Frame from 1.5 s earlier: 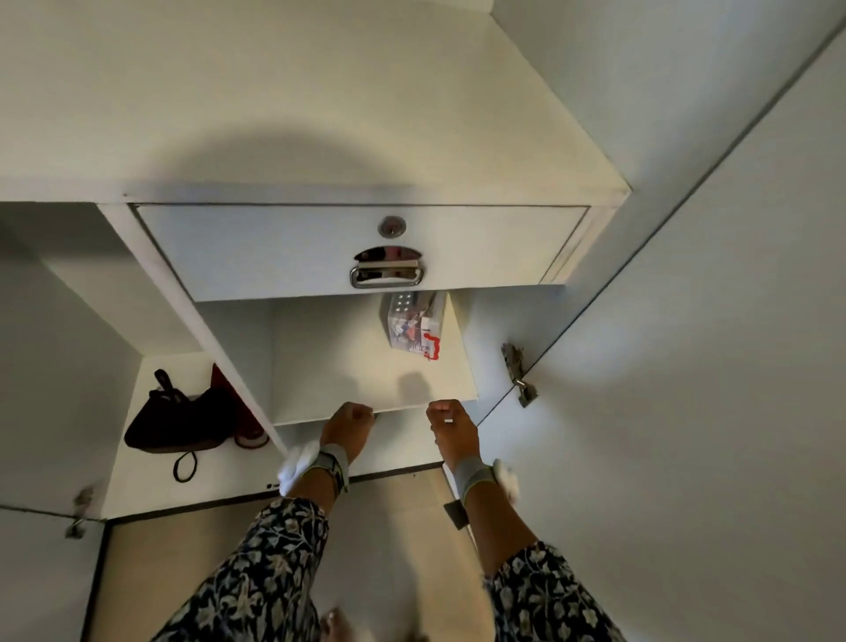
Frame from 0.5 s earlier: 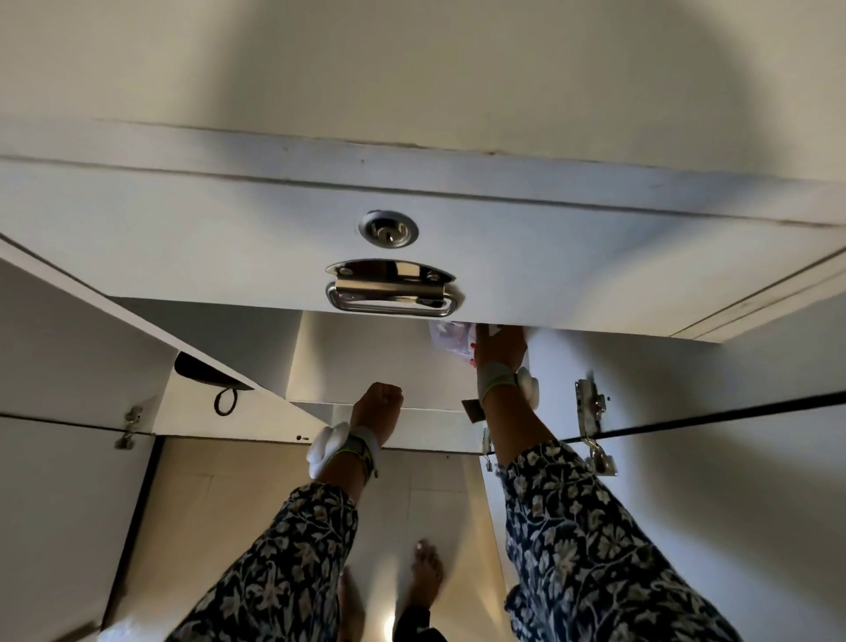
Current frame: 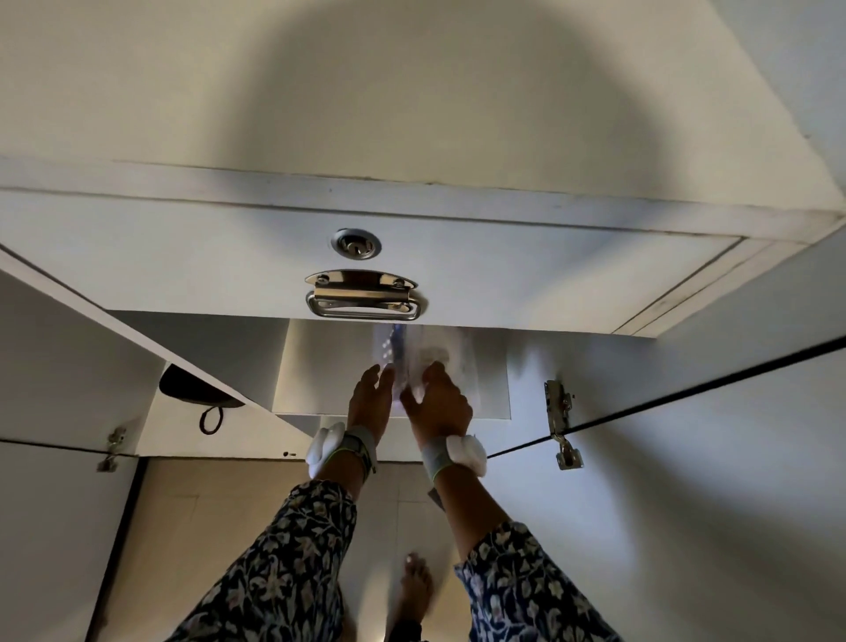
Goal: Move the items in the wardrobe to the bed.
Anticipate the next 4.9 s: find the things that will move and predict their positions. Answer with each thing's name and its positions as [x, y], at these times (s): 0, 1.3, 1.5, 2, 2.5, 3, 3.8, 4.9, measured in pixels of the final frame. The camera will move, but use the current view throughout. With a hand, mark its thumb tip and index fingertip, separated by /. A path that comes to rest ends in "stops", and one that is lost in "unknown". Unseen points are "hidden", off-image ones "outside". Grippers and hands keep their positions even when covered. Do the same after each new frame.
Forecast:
clear plastic box with red latches: [423, 360] [384, 417] [377, 440] [363, 611] outside hidden hidden hidden
left hand: [397, 363]/[386, 365] [349, 439]/[342, 441] [326, 449]/[337, 464] [320, 540]/[310, 555] outside outside unknown
right hand: [401, 381]/[427, 368] [440, 430]/[438, 434] [443, 456]/[438, 460] outside/[430, 633] outside unknown

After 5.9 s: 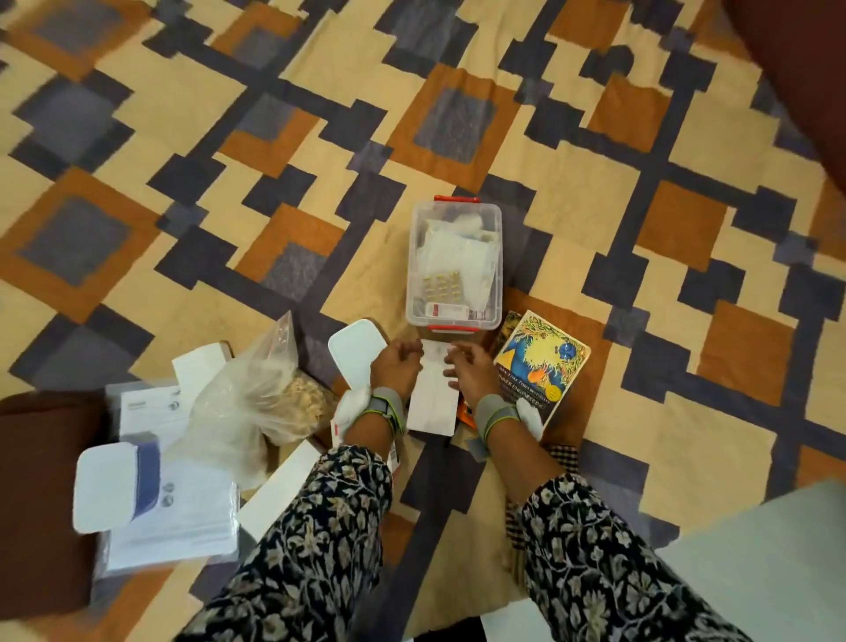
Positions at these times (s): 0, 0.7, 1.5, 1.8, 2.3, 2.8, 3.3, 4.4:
left hand: [417, 359]/[425, 353] outside outside outside outside outside outside outside
right hand: [454, 352]/[452, 350] [85, 640]/outside outside outside outside outside outside outside

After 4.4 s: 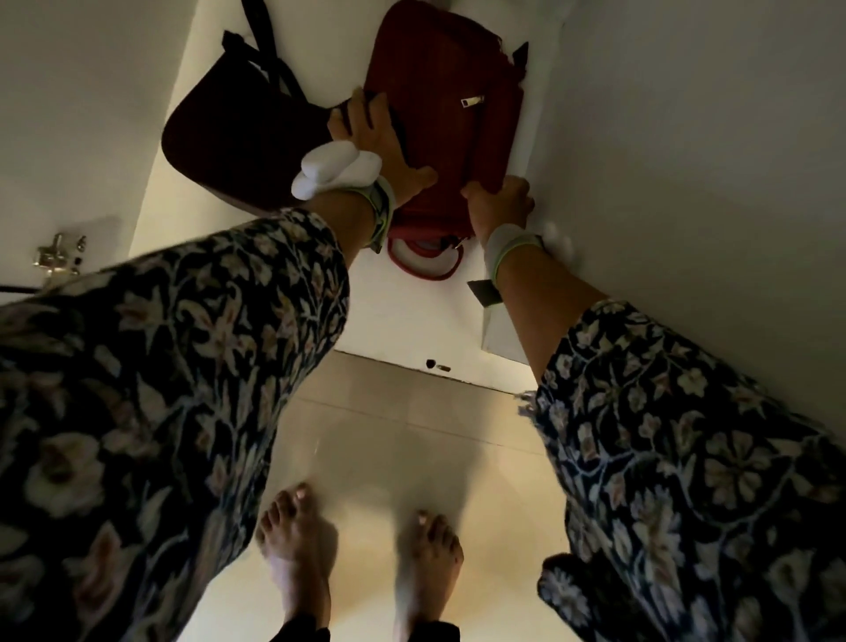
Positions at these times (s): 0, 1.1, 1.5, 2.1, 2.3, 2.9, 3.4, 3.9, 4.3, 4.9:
red handbag: [443, 119] [363, 140] [343, 199] [323, 388] [358, 512] hidden hidden hidden hidden hidden
dark brown handbag: [249, 132] [162, 189] [172, 211] [129, 410] [86, 569] hidden hidden hidden hidden hidden
left hand: [429, 173]/[373, 91] [303, 281]/[220, 271] [238, 287]/[208, 290] [200, 491]/[149, 463] outside/[136, 621] unknown
right hand: [466, 192]/[502, 186] [359, 232]/[408, 185] [357, 277]/[381, 219] [363, 505]/[371, 392] outside/[421, 509] unknown

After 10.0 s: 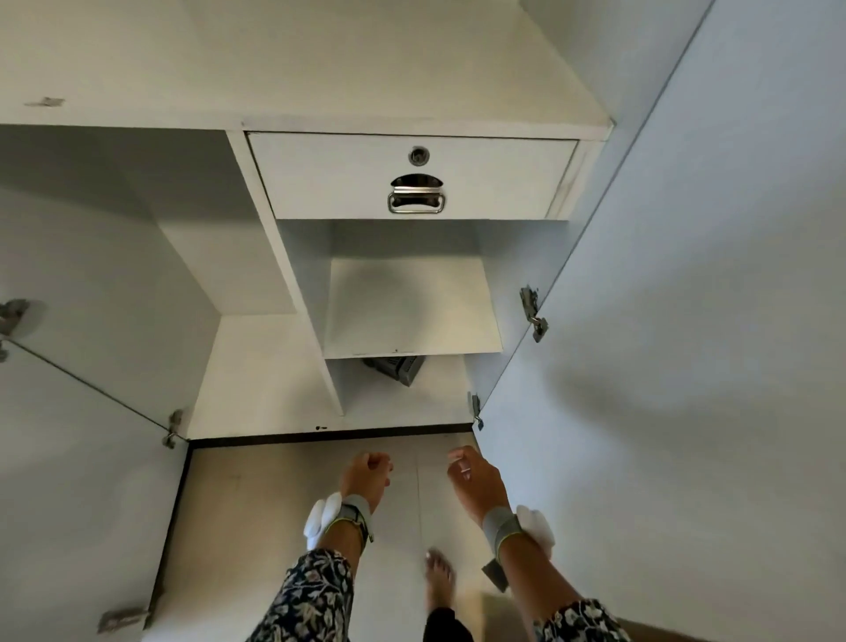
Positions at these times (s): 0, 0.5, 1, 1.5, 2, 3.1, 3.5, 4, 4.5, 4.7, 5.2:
grey plastic cutlery basket: [397, 368] [397, 368] [397, 368] [397, 368] [391, 369] [424, 385] [435, 383] [433, 379] [433, 380] [433, 380] [426, 391]
pack of socks: hidden hidden hidden [363, 332] [363, 332] [363, 332] [363, 332] [365, 333] [366, 339] [369, 351] [374, 378]
left hand: [384, 460]/[389, 462] [396, 394]/[395, 402] [386, 405]/[387, 407] [400, 368]/[388, 358] [389, 381]/[384, 370] [403, 386]/[401, 380] [391, 384]/[391, 373] [379, 356]/[365, 336] [378, 372]/[370, 355] [383, 387]/[374, 370] [382, 393]/[377, 399]
right hand: [453, 465]/[447, 457] [432, 394]/[430, 388] [420, 386]/[424, 384] [421, 360]/[428, 359] [408, 354]/[418, 352] [433, 375]/[443, 371] [415, 374]/[425, 364] [415, 371]/[423, 363] [416, 372]/[423, 363] [416, 373]/[424, 364] [400, 384]/[416, 371]

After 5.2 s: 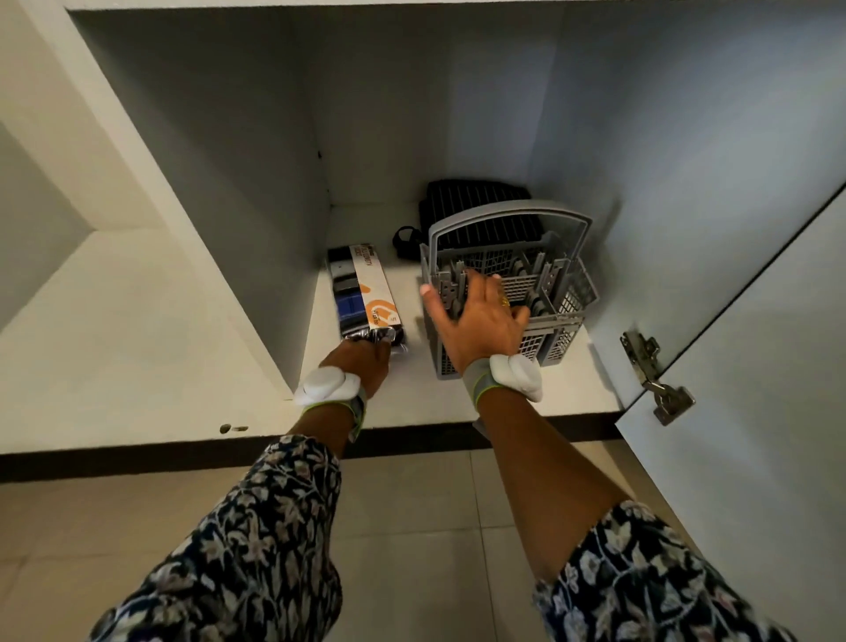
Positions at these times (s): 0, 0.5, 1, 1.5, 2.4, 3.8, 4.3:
grey plastic cutlery basket: [509, 298] [496, 299] [485, 298] [508, 311] hidden hidden hidden
pack of socks: [364, 294] [366, 297] [366, 303] [362, 332] hidden hidden hidden
left hand: [385, 336]/[375, 359] [377, 323]/[336, 343] [386, 312]/[344, 343] [391, 362]/[343, 387] unknown
right hand: [430, 292]/[471, 269] [422, 310]/[457, 267] [416, 318]/[450, 275] [454, 373]/[471, 310] unknown

